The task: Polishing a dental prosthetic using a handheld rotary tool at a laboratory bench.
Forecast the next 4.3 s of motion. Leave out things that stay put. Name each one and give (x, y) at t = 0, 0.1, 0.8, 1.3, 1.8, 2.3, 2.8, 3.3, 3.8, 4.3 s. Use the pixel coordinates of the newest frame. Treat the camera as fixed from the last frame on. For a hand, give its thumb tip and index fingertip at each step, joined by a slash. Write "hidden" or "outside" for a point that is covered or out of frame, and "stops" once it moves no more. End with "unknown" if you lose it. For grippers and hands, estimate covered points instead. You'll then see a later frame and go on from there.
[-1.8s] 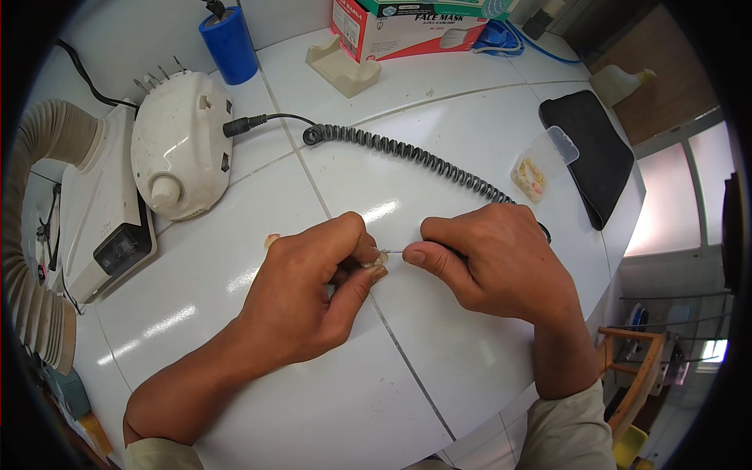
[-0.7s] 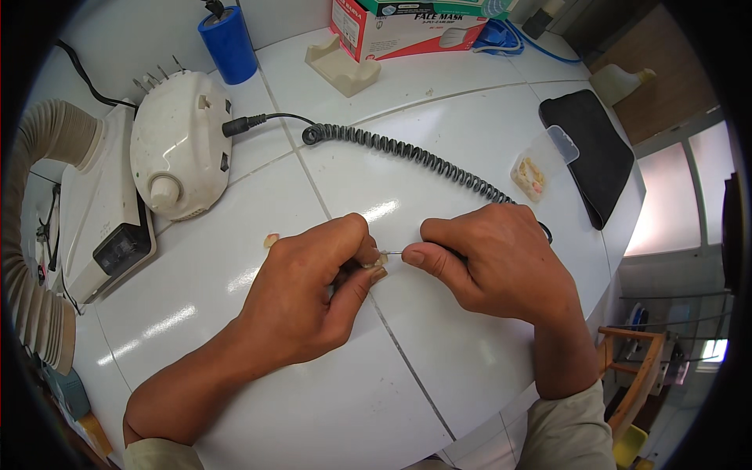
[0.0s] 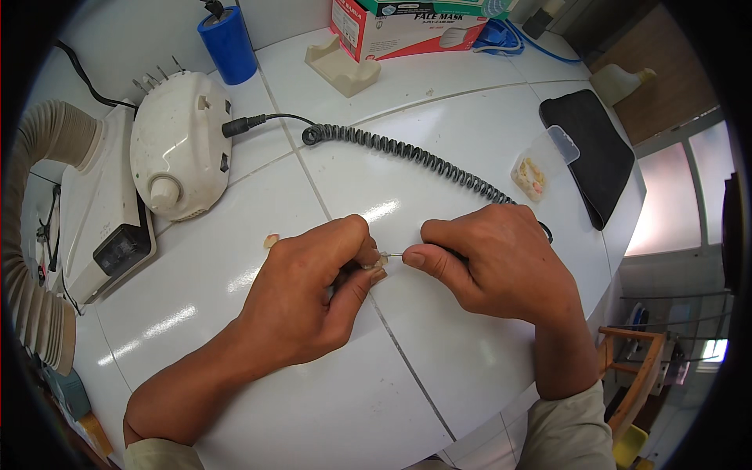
ivory dental bridge prosthetic: (377, 261) (377, 261) (378, 260) (372, 247) (368, 244) (372, 251) stops
left hand: (366, 275)/(356, 267) (365, 275)/(355, 267) (363, 274)/(356, 267) (356, 252)/(385, 233) (364, 253)/(376, 236) (362, 262)/(372, 246) (370, 265)/(362, 254) stops

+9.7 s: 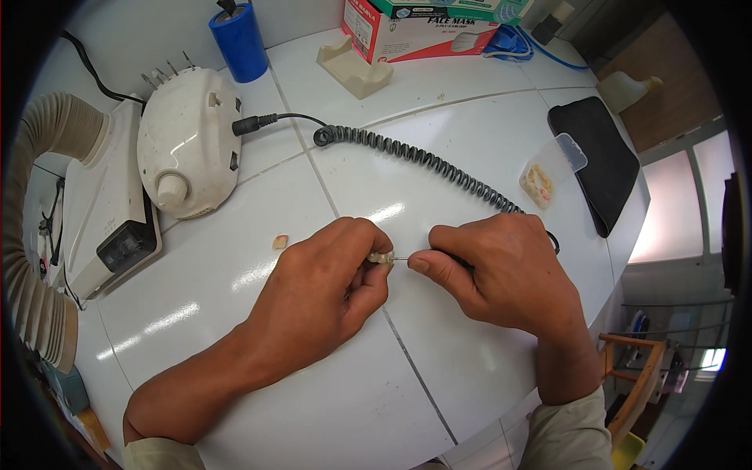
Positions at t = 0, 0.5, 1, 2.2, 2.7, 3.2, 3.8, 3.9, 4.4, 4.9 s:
black rotary handpiece with coiled cord: (463, 262) (462, 260) (462, 263) (462, 261) (461, 263) (461, 263) (462, 263) (462, 265) (461, 265) (476, 254)
right hand: (415, 256)/(455, 266) (413, 260)/(453, 268) (416, 257)/(454, 268) (415, 259)/(455, 270) (414, 258)/(454, 269) (415, 258)/(454, 270) (416, 259)/(451, 270) (416, 262)/(450, 269) (414, 261)/(451, 273) (428, 243)/(456, 266)

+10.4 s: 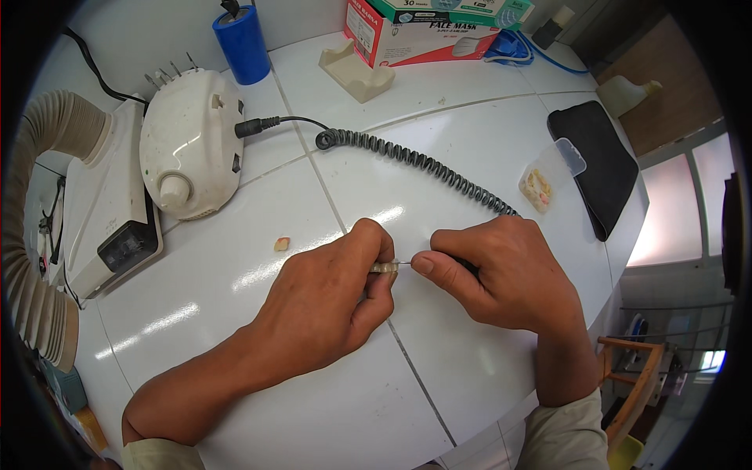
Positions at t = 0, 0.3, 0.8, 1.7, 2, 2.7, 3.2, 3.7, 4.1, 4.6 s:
ivory dental bridge prosthetic: (384, 268) (385, 268) (386, 266) (400, 253) (401, 244) (395, 239) stops
black rotary handpiece with coiled cord: (466, 266) (467, 266) (469, 268) (465, 200) (456, 184) (455, 164) (454, 157) stops
left hand: (382, 283)/(379, 258) (382, 283)/(380, 259) (383, 283)/(380, 258) (399, 262)/(393, 252) (398, 254)/(394, 240) outside outside outside/(538, 464) outside/(542, 459) outside
right hand: (416, 262)/(453, 276) (414, 265)/(451, 277) (418, 262)/(456, 277) (422, 213)/(451, 194) (415, 176)/(448, 181) (426, 162)/(439, 157) (427, 156)/(441, 154) (425, 158)/(439, 152) stops

